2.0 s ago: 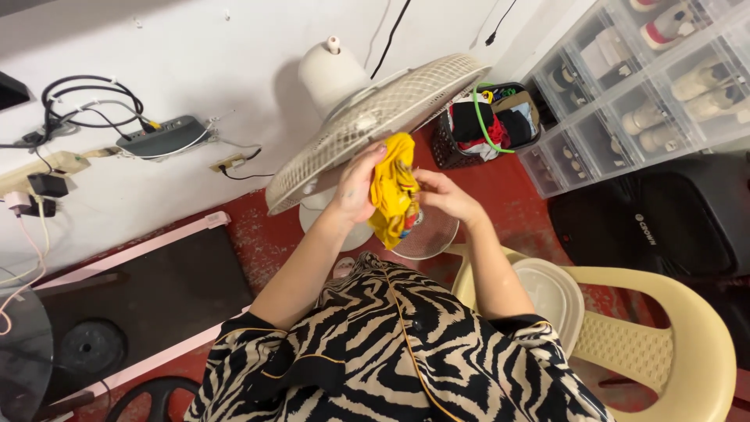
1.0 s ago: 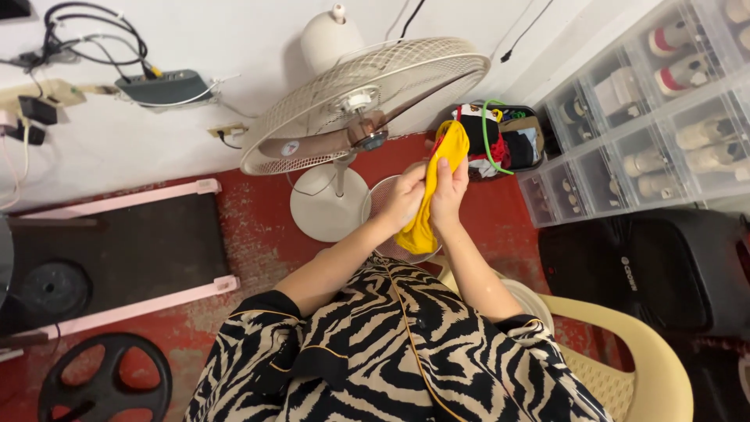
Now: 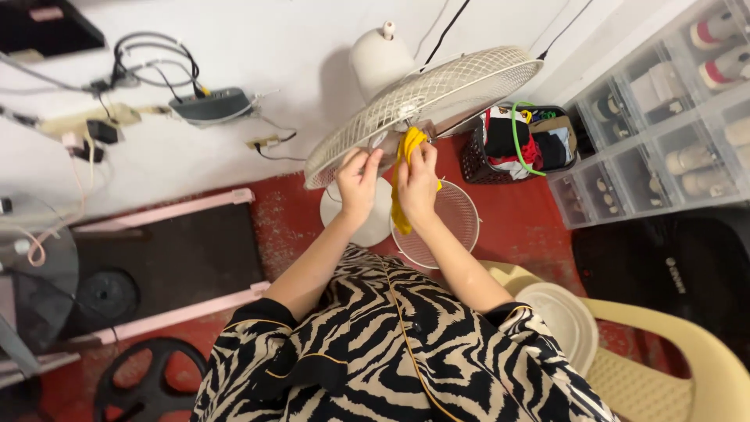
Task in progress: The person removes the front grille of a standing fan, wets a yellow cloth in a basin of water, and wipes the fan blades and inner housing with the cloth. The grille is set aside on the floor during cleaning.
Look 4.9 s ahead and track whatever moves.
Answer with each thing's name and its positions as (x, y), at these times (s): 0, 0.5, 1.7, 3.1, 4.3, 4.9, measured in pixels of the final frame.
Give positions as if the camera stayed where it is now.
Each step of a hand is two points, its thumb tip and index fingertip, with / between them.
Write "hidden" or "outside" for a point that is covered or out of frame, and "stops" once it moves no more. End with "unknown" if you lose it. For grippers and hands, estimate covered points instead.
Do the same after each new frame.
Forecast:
yellow printed cloth: (404, 170) (411, 170) (404, 185) (413, 158) (413, 159) (406, 169)
translucent brown fan blades: (412, 131) (427, 128) (433, 124) (425, 119) (419, 128) (409, 129)
left hand: (379, 152)/(370, 163) (387, 143)/(378, 155) (395, 141)/(386, 154) (398, 138)/(409, 130) (394, 143)/(412, 137) (373, 138)/(394, 130)
right hand: (404, 160)/(410, 145) (403, 163)/(409, 153) (416, 167)/(417, 154) (417, 157)/(420, 137) (423, 154)/(434, 127) (424, 161)/(432, 129)

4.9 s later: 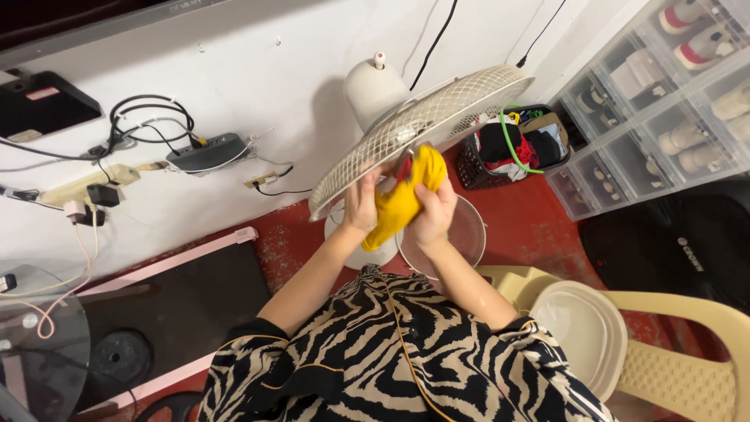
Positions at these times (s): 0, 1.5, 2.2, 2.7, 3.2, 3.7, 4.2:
yellow printed cloth: (404, 197) (358, 173) (369, 178) (364, 165) (353, 183) (372, 208) (365, 224)
translucent brown fan blades: (402, 158) (374, 146) (379, 145) (384, 147) (381, 150) (373, 153) (371, 156)
left hand: (368, 172)/(388, 160) (343, 158)/(342, 154) (358, 161)/(360, 151) (353, 176)/(356, 158) (349, 179)/(348, 168) (349, 178)/(341, 171) (365, 226)/(369, 211)
right hand: (420, 188)/(424, 156) (354, 166)/(357, 150) (372, 153)/(374, 143) (359, 162)/(364, 152) (353, 164)/(357, 154) (386, 176)/(384, 147) (365, 203)/(359, 183)

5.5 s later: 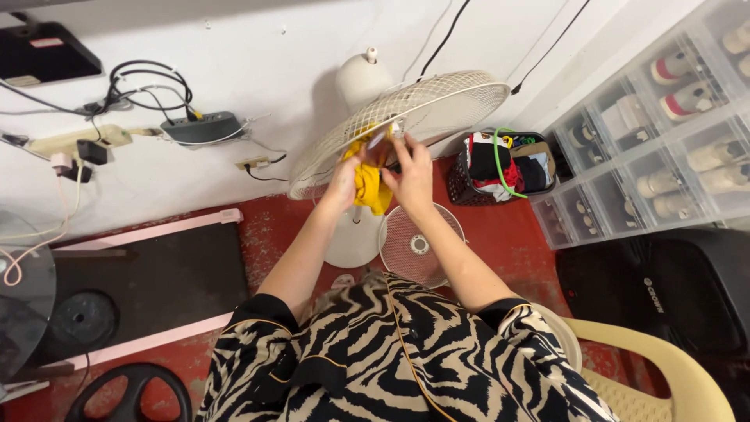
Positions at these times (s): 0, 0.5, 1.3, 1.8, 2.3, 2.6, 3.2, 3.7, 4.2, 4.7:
yellow printed cloth: (369, 178) (369, 176) (344, 180) (335, 177) (334, 206) (343, 201) (355, 192) (388, 195) (393, 191) (413, 170)
translucent brown fan blades: (398, 148) (397, 150) (383, 150) (377, 147) (375, 149) (373, 145) (373, 145) (373, 145) (387, 141) (388, 142)
left hand: (362, 151)/(370, 140) (358, 141)/(375, 135) (325, 151)/(340, 141) (311, 159)/(322, 147) (301, 203)/(317, 189) (323, 202)/(327, 189) (325, 190)/(322, 185) (349, 194)/(361, 192) (338, 183)/(330, 175) (365, 151)/(358, 144)
right hand: (384, 172)/(396, 135) (385, 173)/(393, 139) (375, 174)/(376, 137) (374, 174)/(363, 136) (371, 171)/(361, 134) (368, 177)/(381, 143) (391, 206)/(396, 204) (418, 165)/(386, 156) (415, 162)/(388, 157) (443, 157)/(419, 127)

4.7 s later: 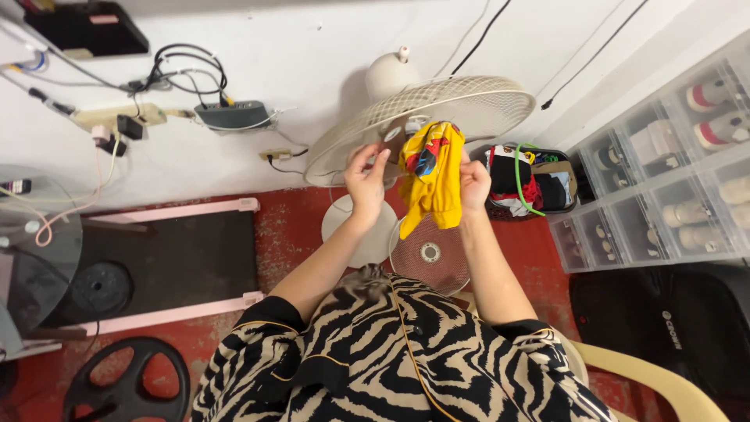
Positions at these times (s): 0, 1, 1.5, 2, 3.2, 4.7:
yellow printed cloth: (431, 173) (424, 163) (443, 163) (466, 160) (453, 164) (440, 171)
translucent brown fan blades: (410, 143) (428, 141) (441, 143) (451, 140) stops
left hand: (385, 152)/(379, 144) (394, 161)/(405, 138) (407, 163)/(422, 141) (424, 156)/(439, 137) (421, 158)/(437, 139) (430, 153)/(432, 139)
right hand: (463, 163)/(441, 131) (425, 137)/(426, 125) (454, 134)/(451, 128) (481, 127)/(469, 119) (456, 132)/(456, 127) (438, 147)/(435, 140)

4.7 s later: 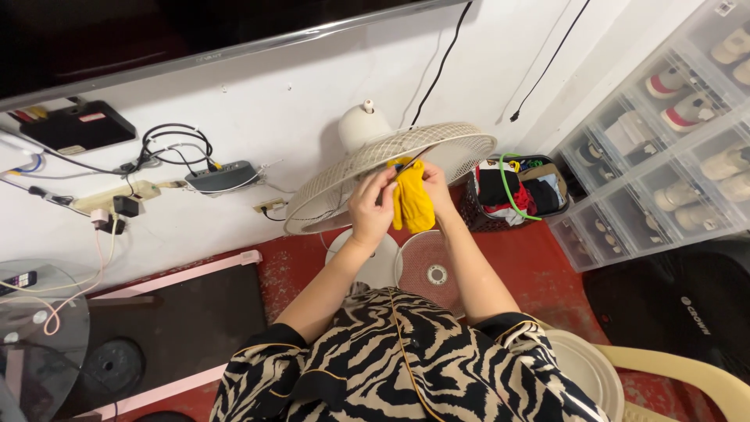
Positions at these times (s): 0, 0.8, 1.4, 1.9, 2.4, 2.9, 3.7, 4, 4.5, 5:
yellow printed cloth: (411, 196) (441, 177) (448, 180) (419, 197) (405, 202) (432, 182) (450, 213) (449, 223) (434, 221) (430, 189)
translucent brown fan blades: (395, 175) (396, 178) (393, 185) (388, 189) stops
left hand: (392, 183)/(390, 170) (394, 182)/(393, 177) (387, 183)/(383, 176) (389, 205)/(381, 196) (384, 204)/(380, 199) (387, 202)/(382, 200) (393, 197)/(387, 185) (382, 216)/(376, 207) (356, 212)/(347, 212) (370, 207)/(363, 208)
right hand: (405, 174)/(401, 168) (436, 148)/(426, 149) (459, 145)/(449, 149) (412, 177)/(402, 176) (398, 179)/(396, 174) (440, 144)/(425, 145) (458, 182)/(450, 185) (448, 193)/(440, 199) (432, 192)/(421, 200) (423, 176)/(428, 161)

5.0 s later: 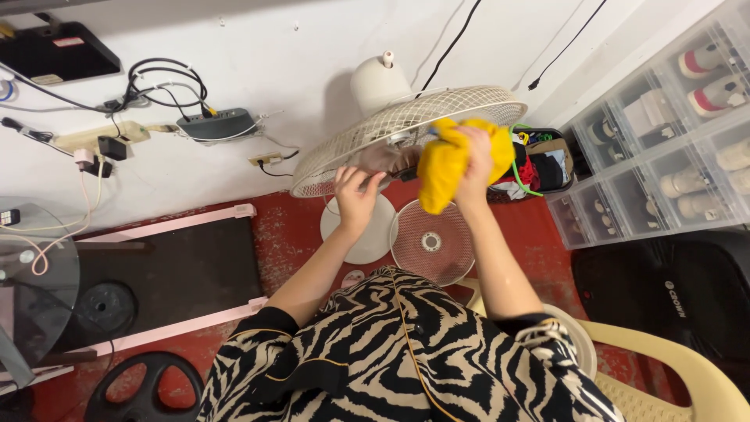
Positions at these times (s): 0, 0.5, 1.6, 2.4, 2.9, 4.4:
yellow printed cloth: (451, 161) (418, 166) (411, 174) (425, 168) (402, 171) (426, 169)
left hand: (382, 174)/(374, 174) (387, 174)/(380, 171) (387, 179)/(381, 175) (377, 181)/(370, 183) (380, 174)/(372, 173) (406, 202)/(389, 161)
right hand: (446, 146)/(453, 130) (411, 178)/(406, 147) (389, 189)/(398, 156) (431, 146)/(429, 138) (389, 185)/(395, 157) (425, 150)/(429, 140)

